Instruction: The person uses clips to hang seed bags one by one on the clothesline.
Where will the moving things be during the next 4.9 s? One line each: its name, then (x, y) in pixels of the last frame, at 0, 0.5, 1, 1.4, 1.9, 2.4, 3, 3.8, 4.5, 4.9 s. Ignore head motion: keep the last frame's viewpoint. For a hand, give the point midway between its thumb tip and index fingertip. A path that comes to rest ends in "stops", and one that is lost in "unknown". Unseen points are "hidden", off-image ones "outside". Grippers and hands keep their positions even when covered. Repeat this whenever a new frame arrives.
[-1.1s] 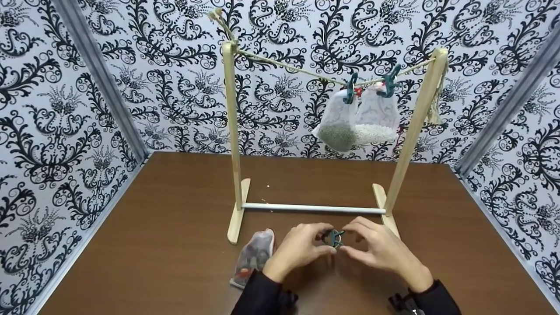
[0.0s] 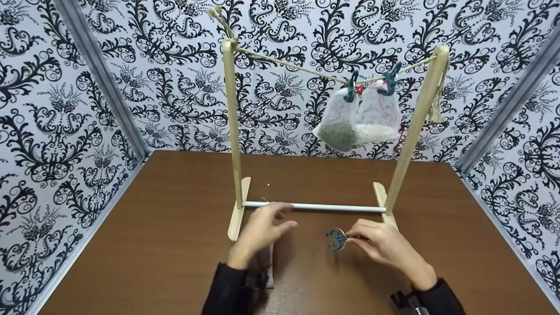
mesh bag of dark seeds with red drawstring: (263, 264) (263, 264) (257, 259) (257, 259) (257, 259) (257, 259) (259, 257) (264, 207) (278, 137) (280, 117)
teal clip: (337, 239) (336, 250) (338, 255) (339, 251) (341, 253) (340, 253) (337, 247) (337, 192) (311, 124) (307, 98)
left hand: (296, 218) (264, 225) (264, 234) (260, 238) (258, 242) (255, 240) (260, 236) (268, 189) (275, 115) (273, 96)
right hand: (349, 242) (347, 250) (348, 254) (350, 251) (351, 253) (351, 253) (349, 246) (351, 200) (324, 137) (322, 110)

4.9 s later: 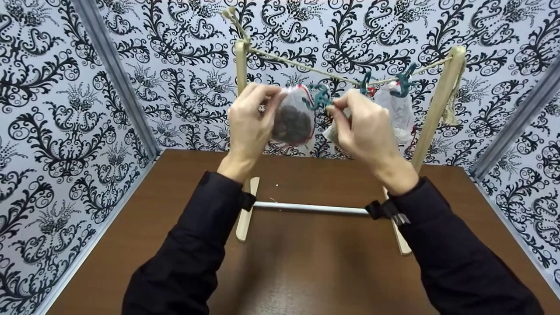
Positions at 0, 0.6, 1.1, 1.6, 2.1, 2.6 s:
mesh bag of dark seeds with red drawstring: (293, 117) (295, 95) (296, 100) (297, 105) (295, 118) (293, 122)
teal clip: (318, 99) (314, 72) (309, 77) (307, 75) (301, 82) (301, 82)
left hand: (284, 96) (281, 75) (283, 79) (286, 83) (287, 97) (286, 119)
right hand: (333, 111) (330, 81) (322, 82) (317, 78) (307, 109) (301, 148)

